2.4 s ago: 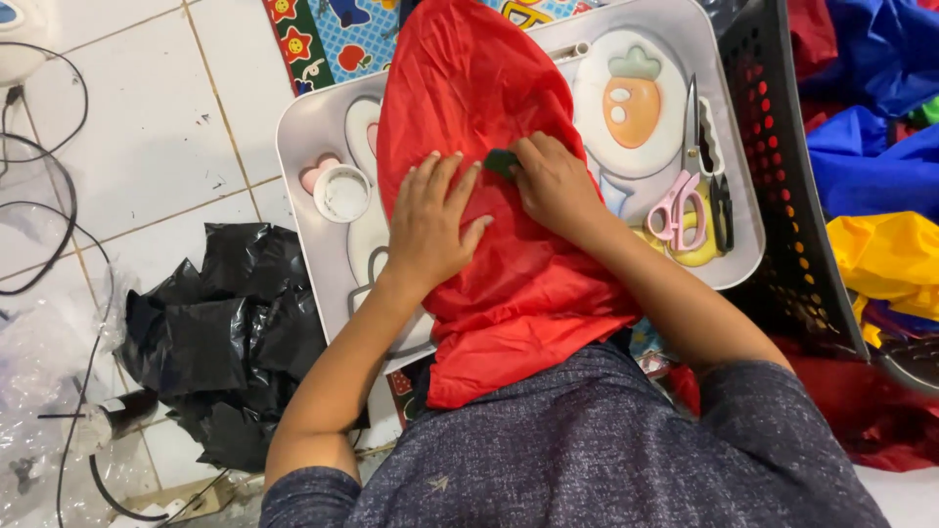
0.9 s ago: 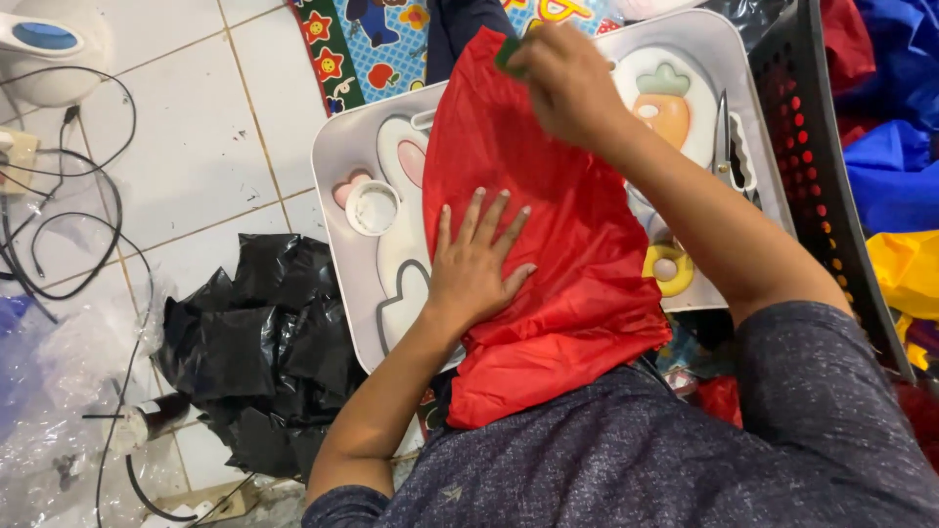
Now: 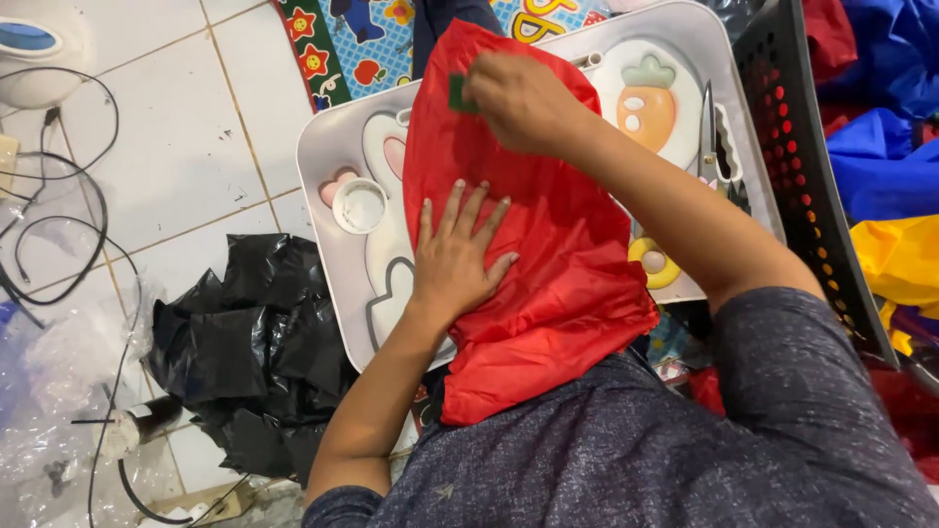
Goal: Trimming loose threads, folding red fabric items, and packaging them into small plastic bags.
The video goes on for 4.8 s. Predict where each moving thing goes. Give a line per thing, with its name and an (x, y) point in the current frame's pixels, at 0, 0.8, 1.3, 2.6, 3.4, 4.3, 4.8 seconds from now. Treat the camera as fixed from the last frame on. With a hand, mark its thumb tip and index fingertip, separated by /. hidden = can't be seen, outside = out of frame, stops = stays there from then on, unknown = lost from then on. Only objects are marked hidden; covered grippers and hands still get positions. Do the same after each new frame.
red fabric cover with black trim: (521, 227) (504, 220) (493, 203) (468, 149) (538, 146) (476, 171) (454, 166)
green scouring pad: (461, 92) (489, 180) (507, 191) (555, 249) hidden (700, 94) (673, 115)
left hand: (513, 253)/(503, 198) (495, 236)/(479, 181) (463, 192)/(453, 147) (364, 211)/(390, 169) (186, 116)/(196, 97) (395, 164)/(402, 145) (381, 147)/(390, 115)
right hand: (486, 92)/(479, 90) (518, 157)/(512, 164) (530, 199)/(520, 192) (548, 290)/(557, 258) (856, 138)/(821, 138) (690, 92)/(692, 78) (584, 173)/(573, 156)

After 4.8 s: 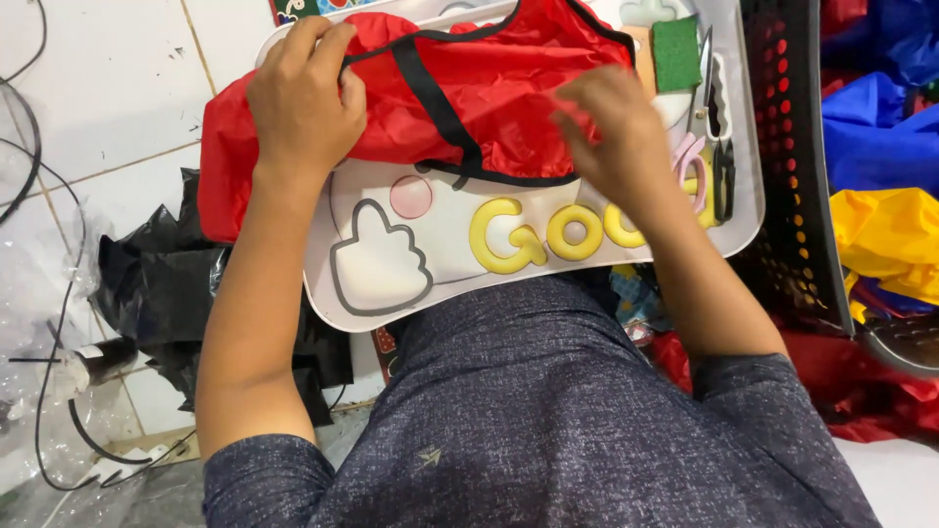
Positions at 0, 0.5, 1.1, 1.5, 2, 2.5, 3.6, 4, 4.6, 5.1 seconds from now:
red fabric cover with black trim: (425, 100) (429, 66) (431, 92) (418, 113) (406, 118) (419, 118) (421, 5) outside (155, 23) (420, 119)
left hand: (338, 69)/(349, 29) (403, 99)/(418, 64) (429, 96)/(436, 78) (450, 152)/(446, 135) (433, 156)/(438, 141) (427, 160)/(427, 146) (271, 17)/outside outside outside (330, 156)/(341, 142)
right hand: (571, 117)/(561, 95) (452, 157)/(444, 111) (452, 179)/(449, 159) (456, 174)/(451, 166) (610, 85)/(611, 48) (708, 100)/(713, 94) unknown

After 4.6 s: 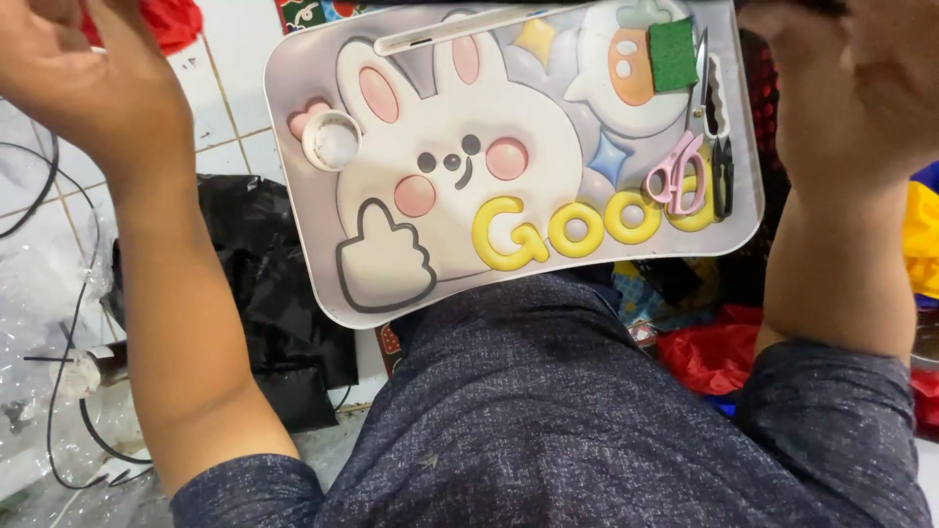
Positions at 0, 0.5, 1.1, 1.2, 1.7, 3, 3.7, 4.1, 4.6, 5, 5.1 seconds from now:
red fabric cover with black trim: (169, 21) (425, 114) (427, 125) (424, 125) (426, 122) (433, 129) (426, 127) (433, 132) (448, 140) (458, 135) (457, 137)
green scouring pad: (672, 54) (672, 54) (672, 54) (672, 54) (672, 54) (615, 72) (469, 152) (537, 164) (503, 89) (490, 122) (491, 123)
left hand: outside (337, 151)/(348, 137) (436, 194)/(447, 176) (463, 205)/(449, 181) (476, 212)/(456, 204) (480, 232)/(474, 206) (492, 237)/(503, 217) (459, 215)/(468, 189) (495, 252)/(512, 233) (412, 172)/(416, 157) (412, 164)/(417, 152)
right hand: (737, 28)/(797, 12) (567, 239)/(574, 228) (554, 239)/(543, 237) (555, 242)/(545, 240) (531, 128)/(548, 123) (629, 85)/(632, 62) (522, 159)/(508, 133) (574, 176)/(572, 141) (550, 107)/(536, 91) (541, 138)/(527, 112) (541, 139)/(527, 112)

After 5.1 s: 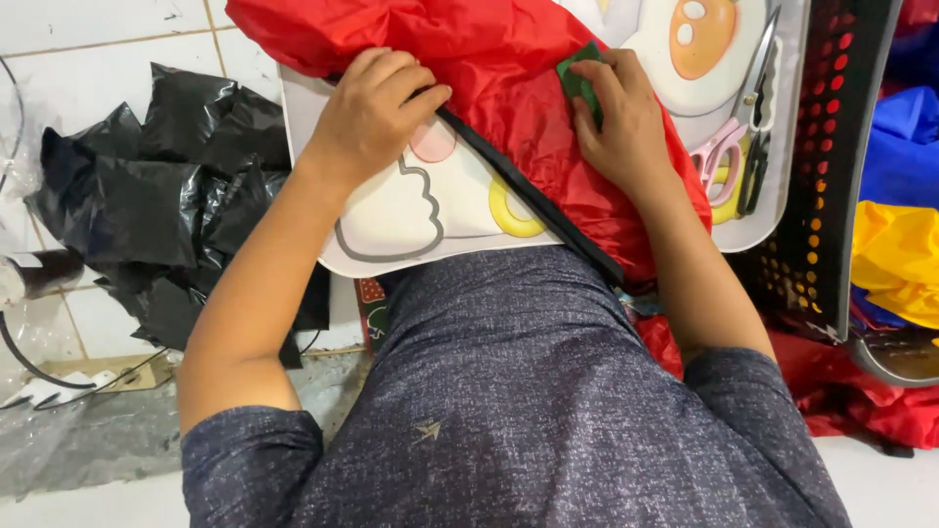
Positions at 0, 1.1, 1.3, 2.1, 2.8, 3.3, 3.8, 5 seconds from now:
red fabric cover with black trim: (491, 81) (492, 60) (509, 56) (511, 58) (523, 51) (512, 48) (493, 38) (522, 37)
green scouring pad: (581, 76) (552, 12) outside outside (493, 130) (506, 136) (509, 133) (487, 178)
left hand: (433, 103)/(442, 90) (448, 142)/(459, 108) (449, 142)/(459, 110) (449, 143)/(459, 114) (445, 124)/(463, 113) unknown
right hand: (581, 102)/(576, 68) outside outside outside (505, 133)/(510, 117) (517, 133)/(513, 119) (526, 145)/(524, 121) (504, 175)/(493, 160)

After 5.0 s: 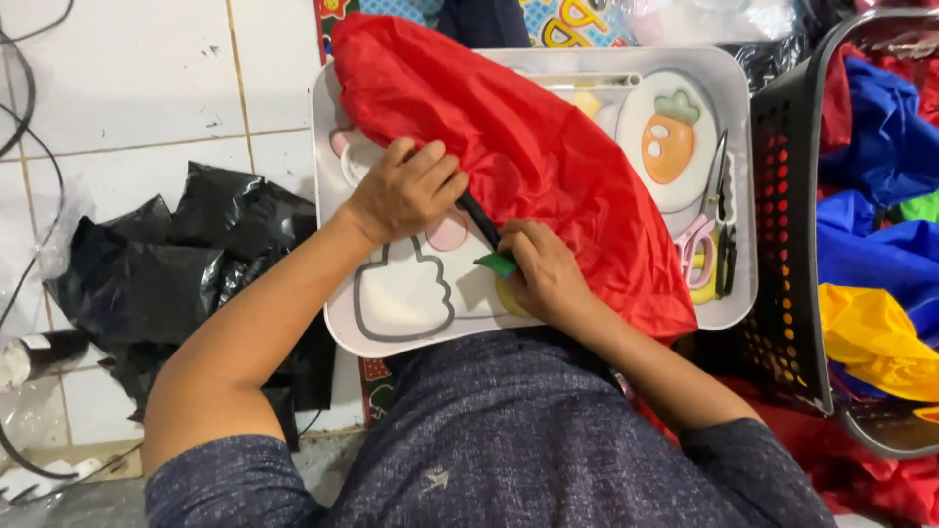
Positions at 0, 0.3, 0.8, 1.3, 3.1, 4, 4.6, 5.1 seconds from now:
red fabric cover with black trim: (521, 154) (528, 161) (539, 156) (540, 165) (515, 194) (504, 177) (510, 179) (519, 213)
green scouring pad: (497, 264) (499, 268) (519, 255) (517, 259) (464, 128) hidden hidden (656, 120)
left hand: (455, 180)/(459, 176) (451, 169)/(442, 160) (455, 165)/(435, 150) (436, 137)/(432, 128) (428, 180)/(399, 135) (406, 165)/(367, 125) (401, 169)/(363, 127) (410, 163)/(372, 129)
right hand: (507, 260)/(498, 248) (505, 258)/(499, 245) (511, 253)/(520, 241) (512, 261)/(522, 247) (487, 132)/(487, 120) unknown

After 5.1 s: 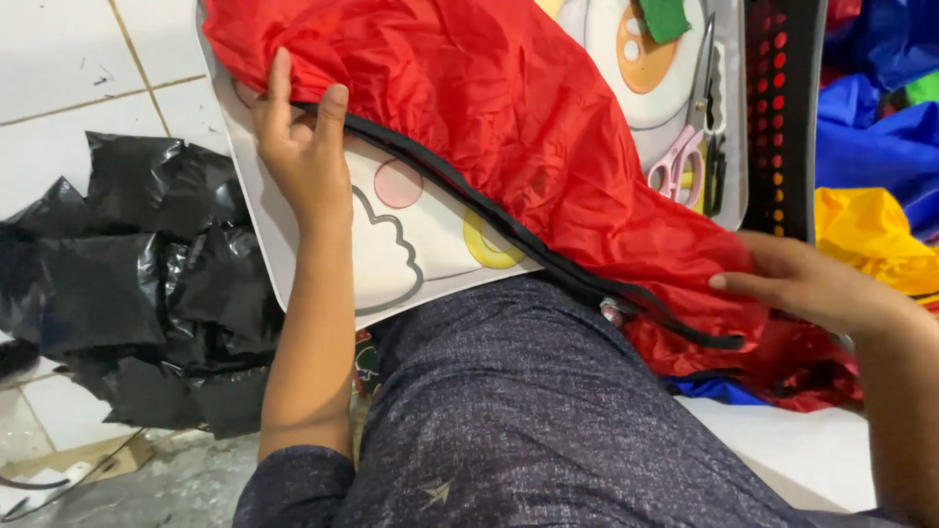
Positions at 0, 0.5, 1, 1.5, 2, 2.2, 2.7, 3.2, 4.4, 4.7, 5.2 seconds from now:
red fabric cover with black trim: (484, 132) (528, 92) (494, 82) (493, 65) (425, 66) (369, 76) (415, 49) (416, 52) (424, 67) (412, 80) (475, 98)
left hand: (342, 92)/(286, 54) (374, 139)/(243, 108) (236, 119)/(232, 100) (278, 125)/(236, 83) (215, 85)/(191, 54) (251, 97)/(236, 91) (312, 111)/(246, 50) (302, 147)/(265, 79) (287, 154)/(300, 167) (286, 175)/(299, 182) (371, 228)/(385, 218)
right hand: (723, 286)/(694, 261) (867, 129)/(859, 63) (775, 66)/(833, 17) outside (588, 55)/outside (468, 18)/(455, 14) (386, 99)/(351, 49) (414, 62)/(391, 23) (374, 193)/(361, 144) (560, 53)/outside (594, 53)/outside

